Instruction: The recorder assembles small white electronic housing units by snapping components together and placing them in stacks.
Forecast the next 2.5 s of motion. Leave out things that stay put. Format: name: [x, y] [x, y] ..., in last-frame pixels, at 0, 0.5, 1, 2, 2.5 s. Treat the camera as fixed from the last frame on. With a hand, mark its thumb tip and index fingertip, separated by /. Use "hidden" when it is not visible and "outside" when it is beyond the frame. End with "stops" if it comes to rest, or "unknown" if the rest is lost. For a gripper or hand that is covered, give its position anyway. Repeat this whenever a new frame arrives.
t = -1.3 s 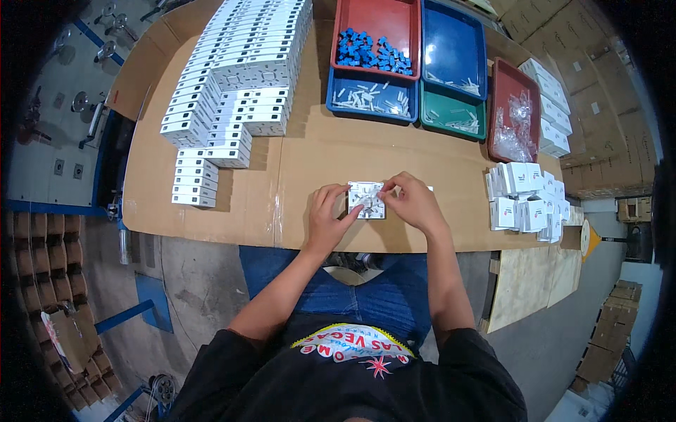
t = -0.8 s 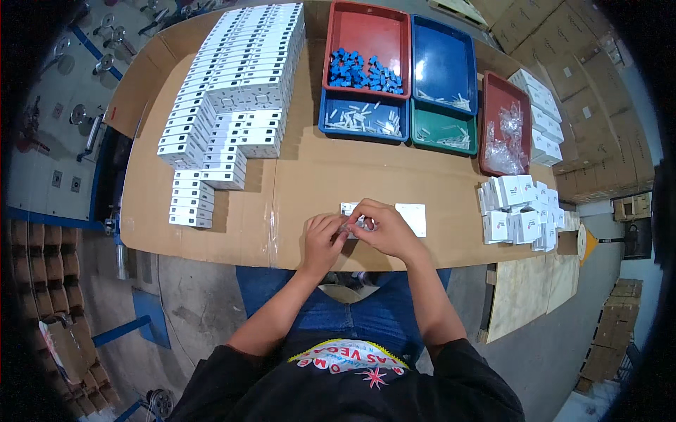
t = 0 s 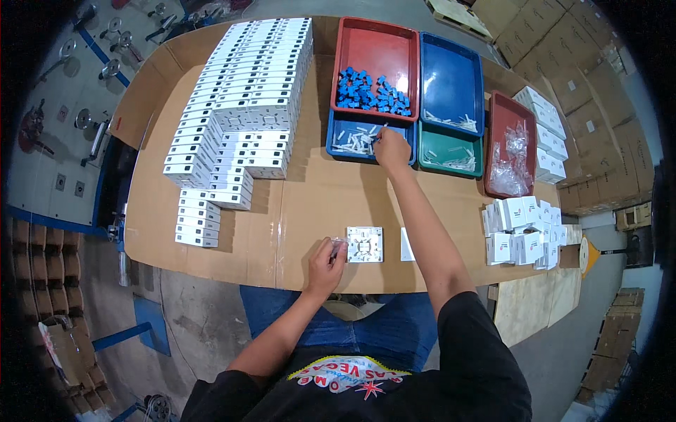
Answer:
small clear plastic bag: [337, 247] [348, 241] [353, 252] [362, 250] [364, 261]
small white plastic peg: [384, 127] [365, 219] hidden hidden hidden
left hand: [343, 244]/[341, 244] [347, 242]/[346, 243] [359, 254]/[356, 244] [344, 252]/[355, 248] [372, 277]/[359, 252]
right hand: [379, 140]/[380, 137] [370, 218]/[369, 212] [362, 251]/[363, 247] [378, 253]/[383, 249] [373, 265]/[375, 260]

